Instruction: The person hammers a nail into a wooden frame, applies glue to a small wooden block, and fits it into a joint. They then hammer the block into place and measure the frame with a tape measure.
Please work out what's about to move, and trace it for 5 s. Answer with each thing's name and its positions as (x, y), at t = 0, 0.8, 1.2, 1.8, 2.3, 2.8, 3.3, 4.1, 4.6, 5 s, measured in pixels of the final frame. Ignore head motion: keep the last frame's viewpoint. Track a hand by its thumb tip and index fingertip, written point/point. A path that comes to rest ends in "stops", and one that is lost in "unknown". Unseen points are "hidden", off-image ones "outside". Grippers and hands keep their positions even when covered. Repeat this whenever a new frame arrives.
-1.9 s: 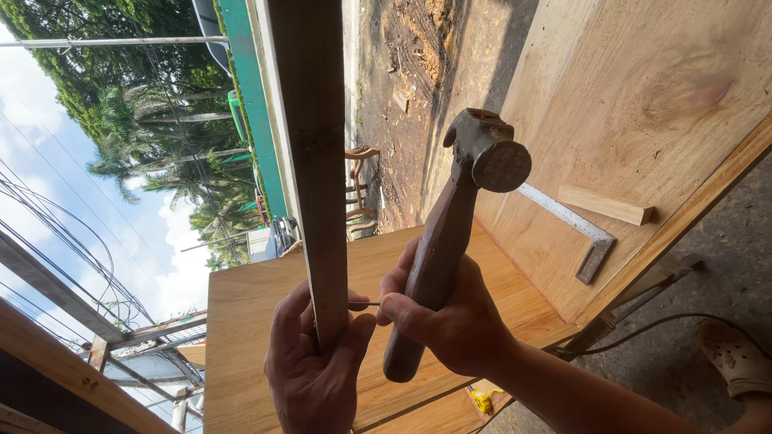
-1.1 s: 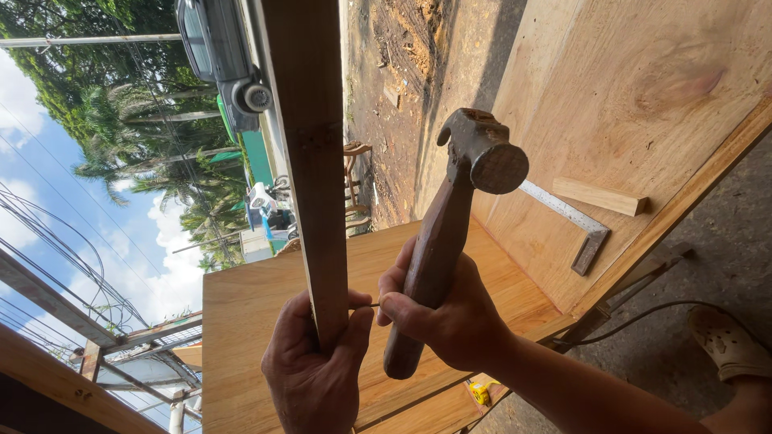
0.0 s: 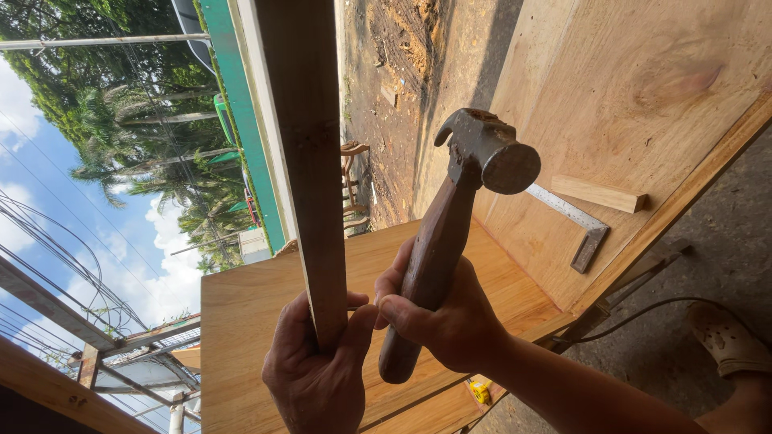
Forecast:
claw hammer with wooden handle: (446, 227) (491, 212) (467, 251) (454, 252) (492, 429) outside (479, 370) (467, 361) (459, 357) (459, 357)
putty knife with dark handle: hidden hidden hidden hidden hidden hidden (486, 349) (480, 346) outside outside
scrap board with pink glue: hidden hidden hidden hidden hidden outside outside (450, 414) outside outside
left hand: (369, 311)/(344, 292) (391, 280)/(403, 255) (399, 279)/(415, 265) (400, 290)/(404, 258) outside/(442, 413) outside outside (491, 370)/(492, 378) outside outside
right hand: (389, 307)/(392, 281) (433, 258)/(429, 239) (439, 261)/(433, 240) (459, 260)/(457, 242) (605, 392)/(600, 364) outside (514, 340)/(518, 324) (491, 353)/(491, 348) outside outside

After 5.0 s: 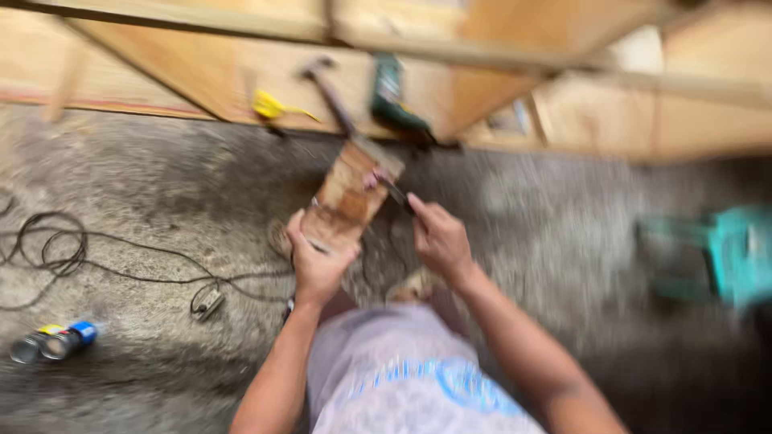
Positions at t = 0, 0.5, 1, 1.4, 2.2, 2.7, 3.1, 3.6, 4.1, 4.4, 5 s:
small wooden block: (537, 118) (537, 118) (537, 118) (581, 151) (693, 235) (746, 278) (719, 271) (705, 264) (687, 259) (685, 262) (687, 254)
putty knife with dark handle: (396, 192) (625, 246) (663, 245) (657, 230) (747, 207) outside outside outside (736, 241) (752, 276) (756, 292)
scrap board with pink glue: (353, 193) (644, 202) (648, 107) (628, 114) (583, 110) stops
left hand: (366, 244)/(311, 206) (562, 235)/(528, 192) (606, 133)/(594, 131) (576, 108)/(563, 105) (709, 259)/(681, 237) (685, 282)/(678, 275) (677, 298)/(678, 275) (688, 288)/(675, 274) (701, 285)/(696, 231) (689, 271)/(705, 249) (695, 257)/(731, 243)
right hand: (422, 219)/(415, 198) (624, 280)/(626, 260) (678, 254)/(678, 243) (676, 247)/(671, 237) (726, 226)/(725, 215) (769, 259)/(770, 247) (745, 266)/(753, 243) (742, 252)/(726, 228) (704, 271)/(698, 246) (743, 299)/(751, 270) (769, 317)/outside

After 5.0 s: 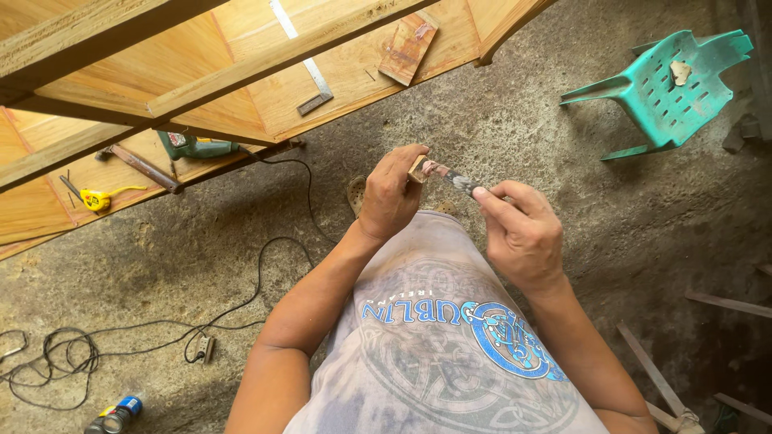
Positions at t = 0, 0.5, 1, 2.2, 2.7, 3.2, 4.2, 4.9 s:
small wooden block: (419, 169) (417, 165) (412, 162) (417, 143) (409, 153) (438, 149) (409, 132) (414, 134)
putty knife with dark handle: (461, 183) (454, 176) (470, 170) (447, 187) (486, 164) (476, 158) (450, 141) (446, 140)
left hand: (417, 170)/(425, 145) (410, 169)/(420, 143) (409, 163)/(415, 137) (414, 152)/(414, 112) (420, 141)/(416, 123) (430, 186)/(458, 164) (421, 143)/(408, 107) (421, 145)/(412, 108)
right hand: (480, 203)/(475, 187) (472, 198)/(467, 181) (481, 190)/(479, 172) (470, 208)/(464, 191) (467, 189)/(470, 167) (472, 186)/(471, 186) (473, 166)/(465, 140) (475, 160)/(466, 133)

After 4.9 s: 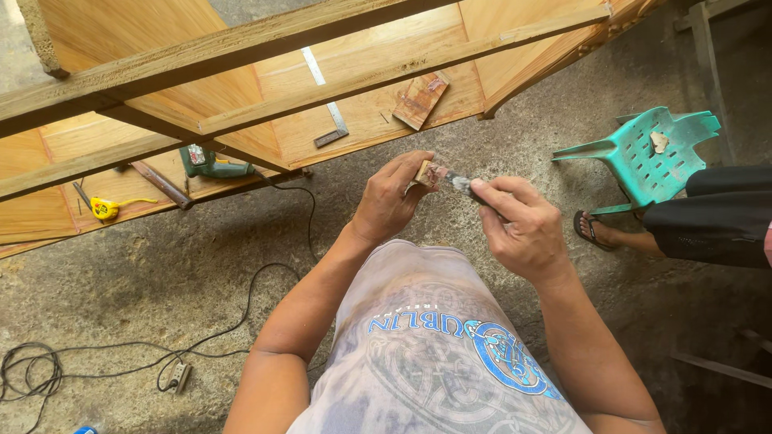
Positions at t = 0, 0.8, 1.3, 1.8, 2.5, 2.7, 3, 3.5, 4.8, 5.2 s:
small wooden block: (426, 176) (419, 165) (317, 219) (314, 311) (323, 279) (303, 287) (289, 261) (353, 57) (400, 31) (410, 3)
putty knife with dark handle: (463, 186) (463, 198) (441, 186) (400, 143) (445, 101) stops
left hand: (433, 187)/(430, 154) (424, 178)/(420, 143) (322, 226)/(306, 207) (324, 311)/(306, 305) (339, 298)/(335, 287) (322, 303)/(289, 295) (307, 266)/(286, 256) (359, 59)/(348, 21) (405, 35)/outside (414, 30)/outside
right hand: (484, 205)/(478, 181) (471, 215)/(463, 193) (435, 176)/(433, 177) (393, 135)/(391, 136) (372, 125)/(383, 122) (369, 135)/(385, 132) (378, 181)/(378, 177) (469, 34)/(461, 26) (483, 40)/(478, 23) (468, 7)/outside

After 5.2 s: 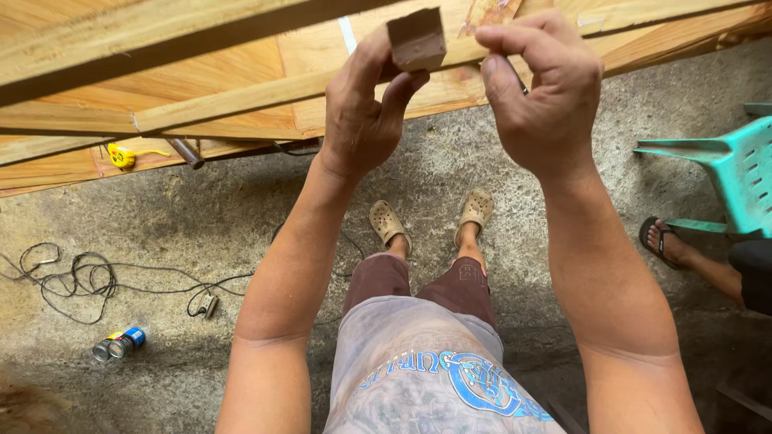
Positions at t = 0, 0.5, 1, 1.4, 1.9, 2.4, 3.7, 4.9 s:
small wooden block: (417, 41) (420, 47) (424, 21) (417, 21) (425, 19) (425, 21) (430, 35) (405, 33)
left hand: (422, 73)/(407, 28) (413, 63)/(399, 18) (413, 60)/(405, 11) (413, 60)/(404, 15) (412, 59)/(399, 8) (409, 57)/(404, 15) (407, 61)/(407, 34) (405, 57)/(400, 21)
right hand: (498, 57)/(485, 37) (494, 58)/(478, 46) outside outside outside outside (422, 56)/outside (407, 44)/outside

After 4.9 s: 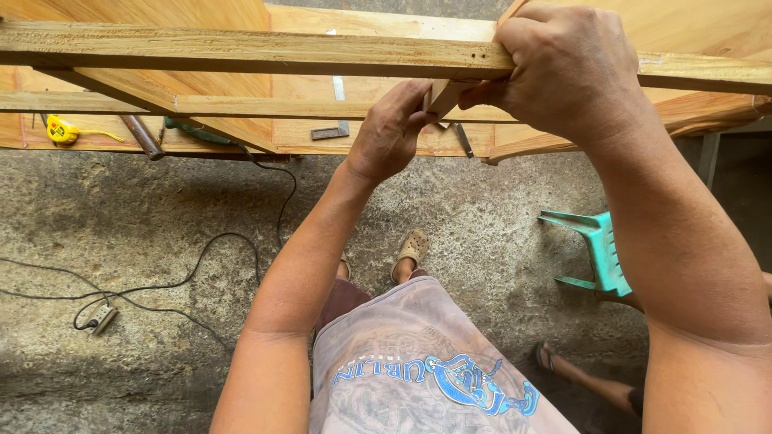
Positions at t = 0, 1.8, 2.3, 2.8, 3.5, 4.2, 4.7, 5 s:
small wooden block: (449, 95) hidden hidden hidden hidden (488, 93) (493, 91) (499, 75)

